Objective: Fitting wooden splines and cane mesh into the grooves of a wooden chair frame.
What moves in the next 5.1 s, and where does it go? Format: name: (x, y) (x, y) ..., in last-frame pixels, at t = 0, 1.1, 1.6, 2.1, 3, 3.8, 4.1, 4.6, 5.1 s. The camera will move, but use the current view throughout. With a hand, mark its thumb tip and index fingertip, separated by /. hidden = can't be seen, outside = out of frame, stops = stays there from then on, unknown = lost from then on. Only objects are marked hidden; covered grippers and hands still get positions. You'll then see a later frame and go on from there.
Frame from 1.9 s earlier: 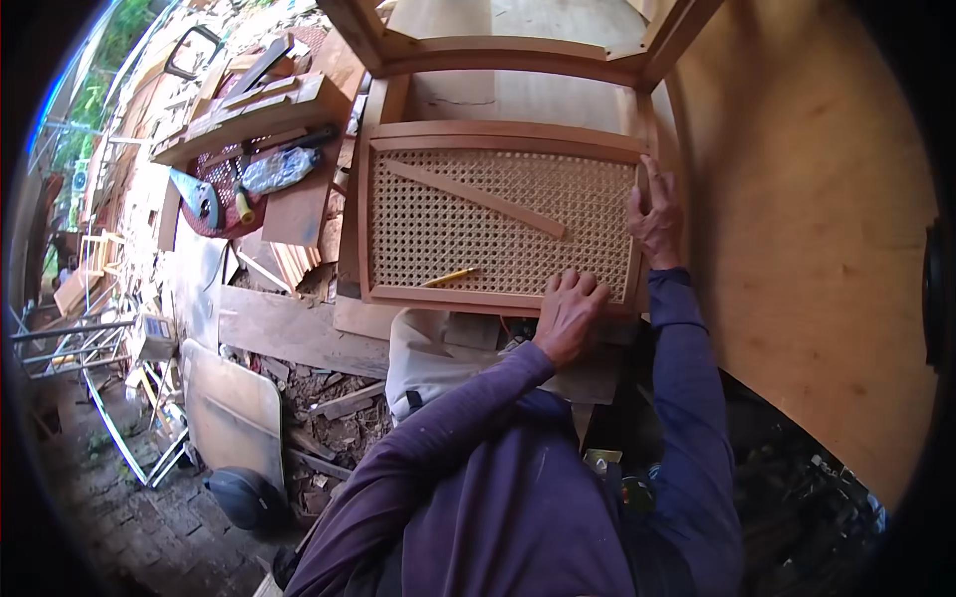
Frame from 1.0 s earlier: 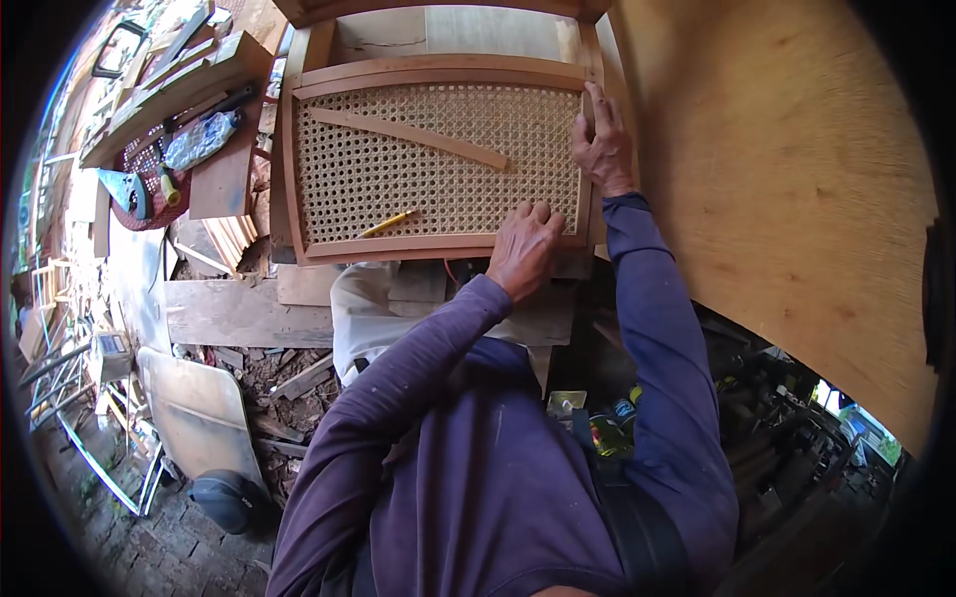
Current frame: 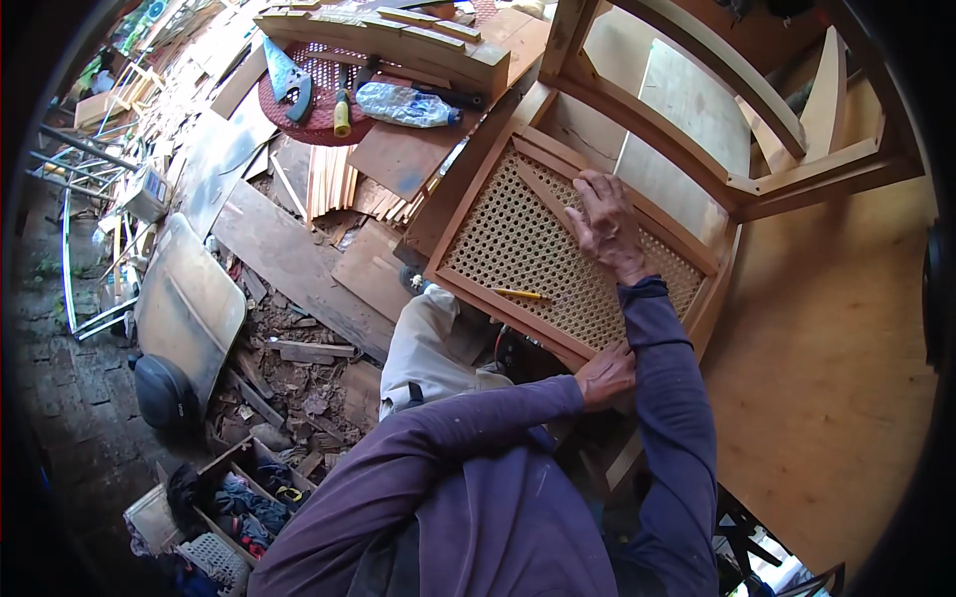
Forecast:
thin wooden spline strip: (560, 212) (459, 230) (426, 223) (469, 197) (490, 197) (728, 228) (699, 229) (699, 231) (704, 242)
left hand: (616, 386)/(636, 367) (437, 293)/(436, 276) (405, 286)/(398, 268) (444, 258)/(443, 230) (461, 246)/(467, 218) (694, 244)/(683, 219) (680, 256)/(659, 223) (676, 255)/(659, 221) (701, 261)/(689, 228)
right hand: (572, 209)/(577, 181) (557, 196)/(559, 192) (539, 174)/(544, 155) (548, 166)/(550, 158) (554, 167)/(555, 159) (528, 154)/(535, 144) (498, 157)/(503, 148) (498, 158)/(502, 149) (524, 158)/(527, 152)

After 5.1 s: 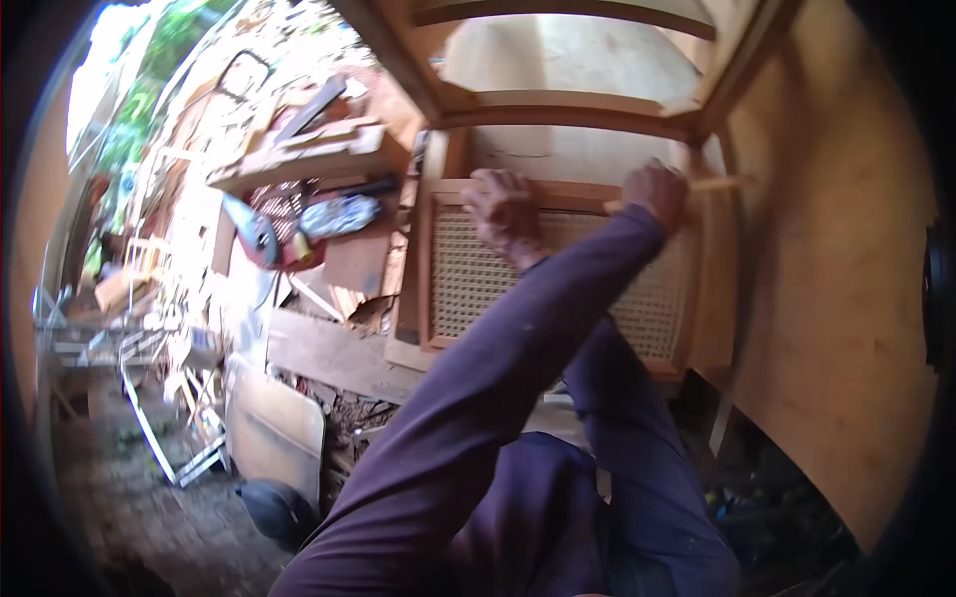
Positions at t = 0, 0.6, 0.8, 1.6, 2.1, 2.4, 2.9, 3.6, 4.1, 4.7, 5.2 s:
thin wooden spline strip: (683, 190) (432, 268) (440, 264) (445, 259) (451, 255) (454, 256) (460, 263) (452, 252) (438, 250) (434, 242) (438, 249)
left hand: (688, 211)/(662, 183) (426, 324)/(412, 304) (437, 318)/(424, 291) (448, 315)/(437, 284) (451, 312)/(444, 280) (454, 317)/(445, 281) (456, 325)/(450, 285) (455, 310)/(446, 280) (441, 303)/(435, 277) (430, 285)/(426, 263) (440, 307)/(438, 285)
right hand: (467, 202)/(467, 195) (485, 199)/(486, 190) (488, 198)/(487, 189) (492, 202)/(489, 192) (494, 202)/(490, 192) (498, 203)/(493, 193) (485, 203)/(472, 186) (476, 201)/(473, 190) (459, 205)/(447, 189) (506, 199)/(493, 179) (465, 194)/(451, 189)

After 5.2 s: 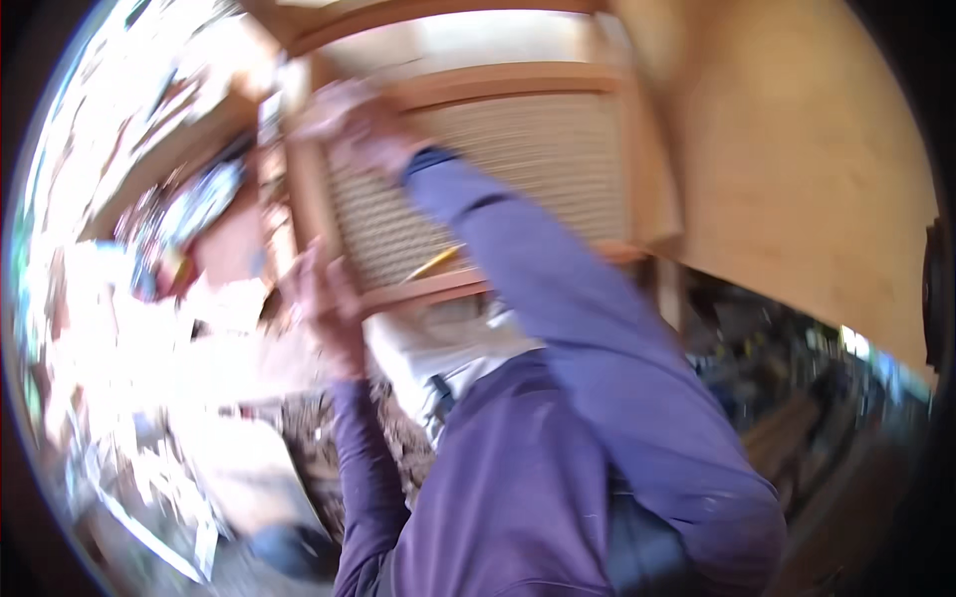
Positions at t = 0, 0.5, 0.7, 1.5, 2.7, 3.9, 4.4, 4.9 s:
thin wooden spline strip: (311, 201) (339, 217) (335, 210) (333, 216) (292, 240) (296, 235) (320, 241) (320, 241)
yellow pencil: (433, 264) (433, 264) (433, 246) (292, 291) hidden (618, 227) (611, 217) (612, 206)
left hand: (338, 268)/(326, 243) (453, 285)/(441, 258) (445, 255)/(441, 238) (298, 287)/(289, 275) (472, 293)/(473, 271) (620, 220)/(623, 209) (596, 211)/(607, 199) (603, 203)/(605, 191)
right hand: (324, 127)/(307, 127) (341, 116)/(310, 119) (329, 110)/(302, 117) (332, 111)/(301, 117) (300, 132)/(277, 143) (311, 124)/(282, 106) (370, 105)/(338, 53) (599, 239)/(623, 208)

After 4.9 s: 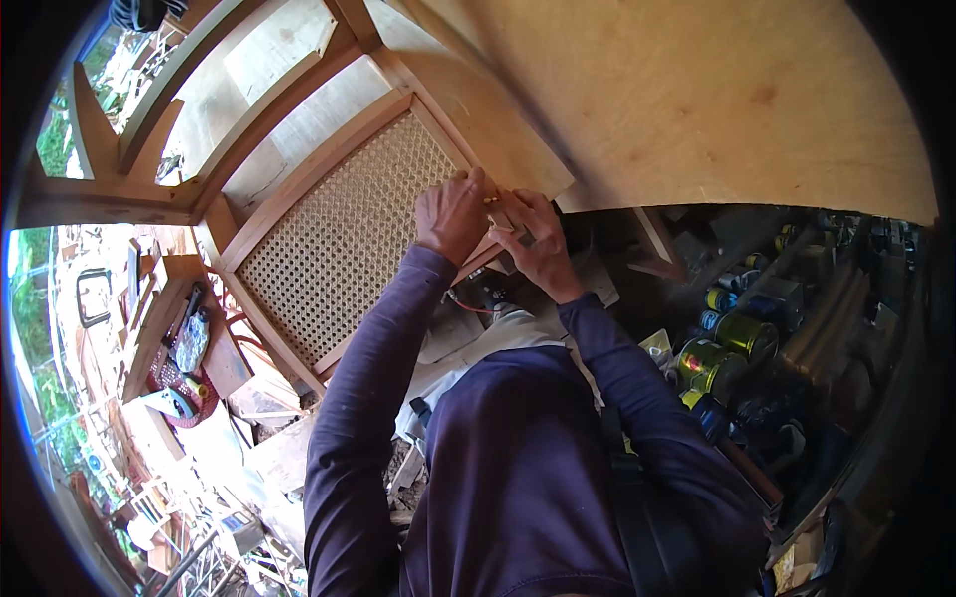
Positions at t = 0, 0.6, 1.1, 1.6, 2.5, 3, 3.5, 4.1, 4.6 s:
thin wooden spline strip: (272, 336) (272, 336) (272, 336) (272, 336) (272, 336) (272, 336) (289, 326) (295, 319) (295, 319)
yellow pencil: (487, 200) (414, 293) (361, 366) (373, 352) (382, 350) (388, 348) (393, 347) (401, 347) hidden
left hand: (480, 201)/(478, 189) (470, 223)/(462, 216) (363, 356)/(346, 342) (377, 347)/(348, 338) (379, 338)/(353, 331) (385, 338)/(358, 330) (384, 338)/(360, 329) (392, 338)/(373, 331) (398, 334)/(371, 329)
right hand: (495, 234)/(502, 195) (498, 234)/(496, 200) (518, 220)/(508, 190) (523, 210)/(514, 181) (532, 198)/(524, 167) (318, 335)/(293, 349) (314, 325)/(298, 342) (336, 353)/(335, 337) (336, 346)/(331, 334)

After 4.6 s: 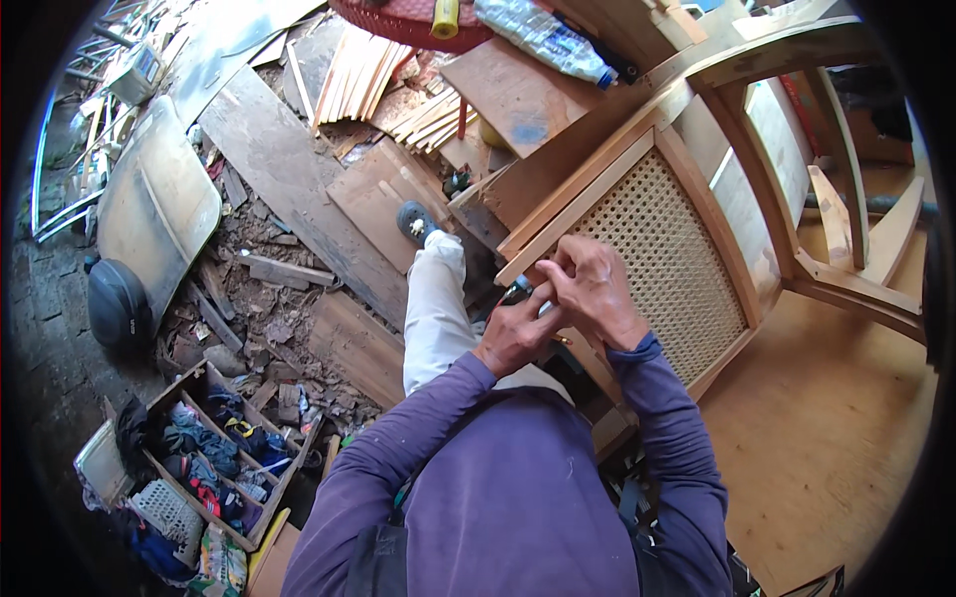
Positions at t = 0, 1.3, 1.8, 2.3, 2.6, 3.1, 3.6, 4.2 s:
right hand: (546, 265)/(563, 259) (559, 237)/(549, 219) (558, 238)/(545, 221) (555, 235)/(545, 217) (560, 236)/(548, 217) (558, 232)/(547, 216) (557, 232)/(546, 217) (548, 242)/(545, 219)

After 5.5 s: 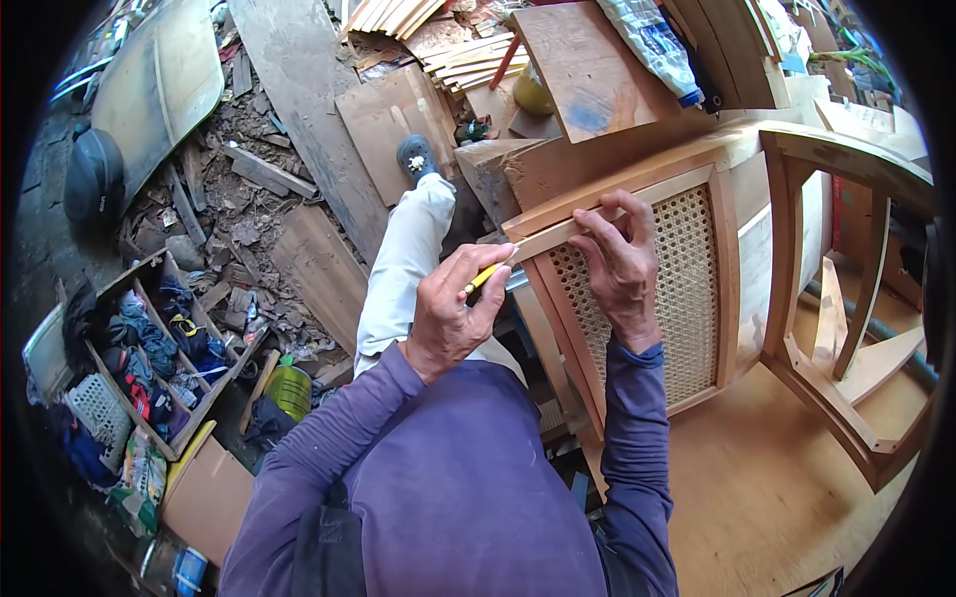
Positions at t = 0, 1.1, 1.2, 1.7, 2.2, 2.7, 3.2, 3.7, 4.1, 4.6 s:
thin wooden spline strip: (605, 213) (611, 208) (609, 208) (601, 200) (594, 194) (615, 205) (602, 226) (593, 220) (642, 203) (628, 269)
yellow pencil: (481, 278) (486, 275) (483, 272) (522, 323) hidden hidden hidden hidden hidden hidden
left hand: (500, 269)/(507, 247) (500, 265)/(510, 247) (500, 264)/(509, 246) (528, 324)/(539, 312) (578, 353)/(601, 342) (473, 561)/(485, 547) (285, 282)/(286, 271) (302, 173)/(311, 160) outside outside
right hand: (577, 237)/(579, 210) (574, 236)/(575, 211) (573, 236)/(575, 210) (582, 228)/(573, 208) (581, 210)/(574, 200) (607, 216)/(600, 204) (606, 238)/(594, 219) (586, 241)/(583, 219) (636, 226)/(657, 202) (614, 270)/(633, 259)

